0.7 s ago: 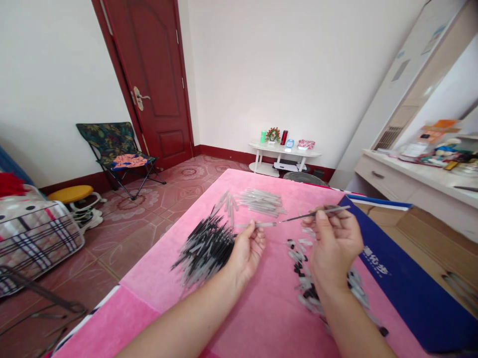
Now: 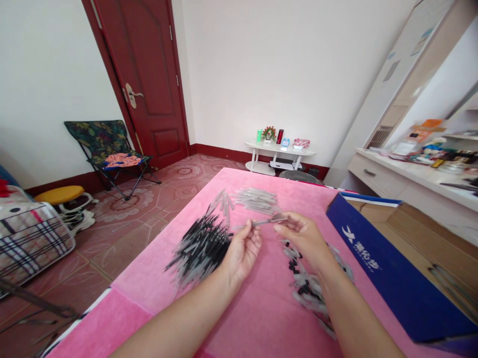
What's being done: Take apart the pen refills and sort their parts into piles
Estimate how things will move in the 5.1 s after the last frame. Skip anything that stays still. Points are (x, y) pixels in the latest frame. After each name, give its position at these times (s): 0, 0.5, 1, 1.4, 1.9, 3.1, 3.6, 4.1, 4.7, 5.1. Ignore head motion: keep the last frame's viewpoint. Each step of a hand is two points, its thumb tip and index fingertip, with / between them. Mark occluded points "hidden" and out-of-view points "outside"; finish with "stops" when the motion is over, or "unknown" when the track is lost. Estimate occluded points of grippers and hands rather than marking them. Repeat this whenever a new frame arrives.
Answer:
translucent pen barrel: (250, 226) (251, 228) (250, 229) (248, 228) (248, 228) (249, 229) (249, 231) (249, 230) (251, 230) (257, 238)
small black end plug: hidden (286, 239) (284, 233) (279, 229) (274, 228) (270, 229) (271, 233) (269, 232) (267, 239) (259, 258)
left hand: (250, 223)/(251, 224) (252, 226)/(254, 227) (251, 226)/(254, 227) (250, 225)/(253, 227) (250, 226)/(254, 229) (252, 227)/(256, 231) (252, 228)/(255, 231) (252, 228)/(255, 232) (249, 225)/(254, 232) (255, 229)/(264, 233)
right hand: (278, 225)/(275, 220) (295, 243)/(291, 243) (282, 228)/(287, 231) (281, 229)/(279, 227) (276, 230)/(275, 226) (274, 228)/(274, 235) (274, 229)/(275, 241) (273, 229)/(274, 238) (287, 228)/(289, 241) (297, 245)/(296, 246)

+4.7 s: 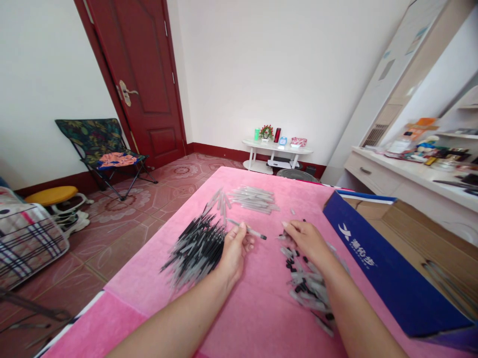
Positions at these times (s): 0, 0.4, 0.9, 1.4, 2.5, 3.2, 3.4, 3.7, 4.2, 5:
translucent pen barrel: (247, 229) (254, 237) (259, 234) (264, 237) (265, 243) (263, 244) (263, 244) (268, 242) (267, 242) (265, 238)
small black end plug: (264, 238) (256, 257) hidden hidden hidden hidden hidden hidden hidden hidden
clear pen cap: hidden hidden hidden (291, 224) (280, 237) (278, 238) (278, 239) (283, 235) (281, 233) (276, 228)
left hand: (246, 224)/(250, 230) (252, 228)/(261, 232) (263, 236)/(265, 227) (269, 241)/(268, 232) (266, 247)/(270, 241) (264, 247)/(267, 242) (264, 247)/(268, 244) (266, 243)/(268, 253) (264, 239)/(263, 256) (262, 238)/(266, 252)
right hand: (284, 226)/(286, 239) (294, 243)/(293, 243) (290, 236)/(293, 239) (292, 223)/(288, 219) (280, 232)/(282, 240) (277, 233)/(280, 240) (278, 233)/(280, 241) (283, 229)/(281, 229) (284, 226)/(286, 234) (277, 222)/(280, 231)

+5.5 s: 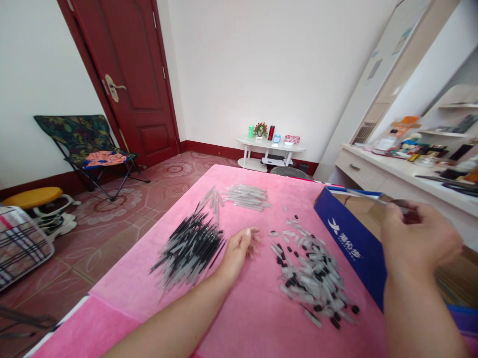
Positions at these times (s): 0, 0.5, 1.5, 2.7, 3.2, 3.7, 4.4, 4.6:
bunch of translucent pen barrels: (246, 200) (246, 200) (239, 196) (243, 215) stops
translucent pen barrel: hidden hidden hidden hidden hidden (259, 233) (218, 223) (203, 218)
left hand: (249, 231)/(259, 231) (250, 230)/(261, 236) (259, 246)/(263, 256) unknown
right hand: (387, 206)/(397, 203) (357, 214)/(371, 219) (243, 206)/(243, 190) (252, 238)/(244, 237) (248, 243)/(240, 235) (260, 232)/(255, 231) (244, 241)/(239, 235) (237, 247)/(232, 229)

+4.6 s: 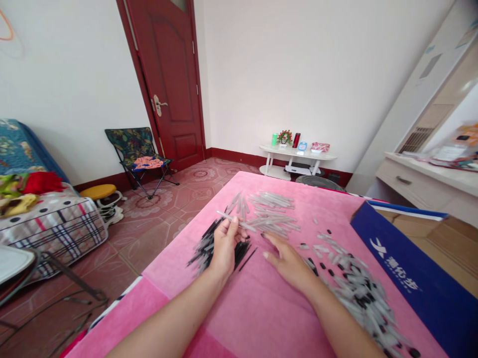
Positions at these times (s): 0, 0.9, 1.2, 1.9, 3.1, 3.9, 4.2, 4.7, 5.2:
translucent pen barrel: (237, 222) (234, 221) (256, 224) (271, 227) (272, 233) (272, 234) (273, 234) stops
black ink refill: (247, 260) (255, 265) (338, 221) (319, 224) hidden hidden hidden hidden hidden
small black end plug: hidden hidden hidden hidden hidden (311, 242) (302, 239) (299, 241) (298, 241)
left hand: (236, 221)/(243, 221) (236, 220)/(241, 219) (259, 222)/(259, 222) (277, 225)/(274, 226) (276, 235)/(273, 233) (277, 235)/(275, 233) (278, 235)/(276, 233) (278, 237)/(276, 234) (282, 239)/(279, 235)
right hand: (267, 255)/(261, 236) (262, 265)/(256, 266) (326, 229)/(328, 224) (317, 227)/(318, 223) (322, 248)/(319, 248) (317, 247)/(318, 248) (306, 243)/(302, 238) (304, 246)/(299, 241) (301, 241)/(300, 244)

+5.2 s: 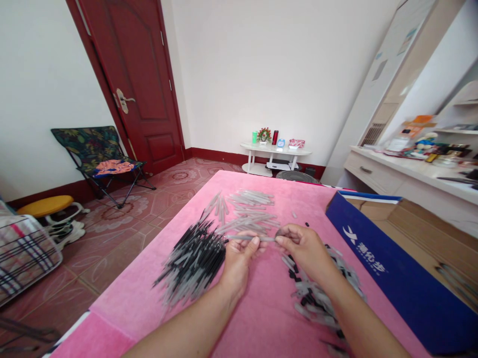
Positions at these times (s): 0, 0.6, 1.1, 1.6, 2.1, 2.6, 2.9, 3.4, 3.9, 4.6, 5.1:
translucent pen barrel: (252, 239) (250, 238) (249, 238) (251, 238) (249, 237) (248, 234) (249, 237) (248, 236) (257, 234) (270, 241) (271, 242)
small black end plug: (276, 240) (274, 239) (273, 239) (275, 241) (272, 240) (268, 239) (267, 246) (260, 256) hidden hidden hidden
clear pen cap: hidden hidden hidden hidden hidden hidden hidden hidden (284, 253) (292, 231) (293, 231)
left hand: (259, 240)/(257, 236) (258, 239)/(256, 235) (257, 239)/(255, 235) (257, 239)/(255, 234) (254, 238)/(252, 234) (251, 236)/(249, 232) (251, 235)/(250, 230) (249, 233)/(254, 229) (259, 239)/(261, 231) (269, 248)/(268, 241) (269, 249)/(268, 241)
right hand: (279, 239)/(278, 242) (275, 237)/(278, 245) (275, 236)/(277, 247) (276, 236)/(279, 249) (278, 232)/(277, 249) (295, 261)/(293, 261) (292, 265)/(292, 261) (288, 259)/(289, 256) (288, 256)/(285, 253) (295, 230)/(291, 228) (296, 228)/(292, 227)

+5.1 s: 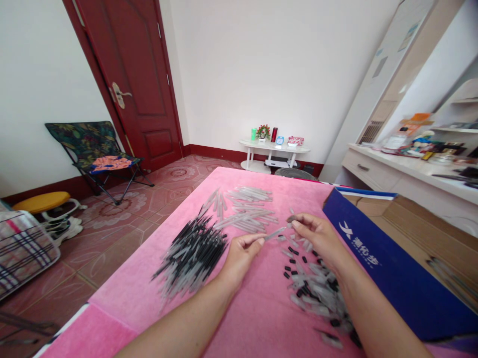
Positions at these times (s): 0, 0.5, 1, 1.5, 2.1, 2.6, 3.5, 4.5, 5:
translucent pen barrel: (268, 236) (263, 234) (262, 234) (265, 236) (264, 238) (262, 243) (263, 243) (249, 225) (250, 231)
small black end plug: hidden hidden hidden hidden hidden (246, 251) (247, 253) (258, 251) (264, 250)
clear pen cap: (291, 226) (293, 228) (290, 223) (285, 223) (280, 229) (279, 233) (279, 235) (258, 208) (237, 213)
left hand: (266, 242)/(265, 235) (260, 237)/(263, 231) (259, 235)/(263, 231) (265, 239)/(266, 233) (264, 241)/(266, 237) (264, 244)/(266, 243) (264, 247)/(267, 246) (249, 231)/(253, 228) (254, 236)/(254, 224)
right hand: (293, 223)/(290, 221) (295, 221)/(291, 214) (293, 221)/(293, 220) (289, 220)/(290, 219) (280, 227)/(280, 225) (280, 231)/(282, 231) (279, 233)/(284, 233) (308, 207)/(280, 212) (288, 218)/(273, 227)

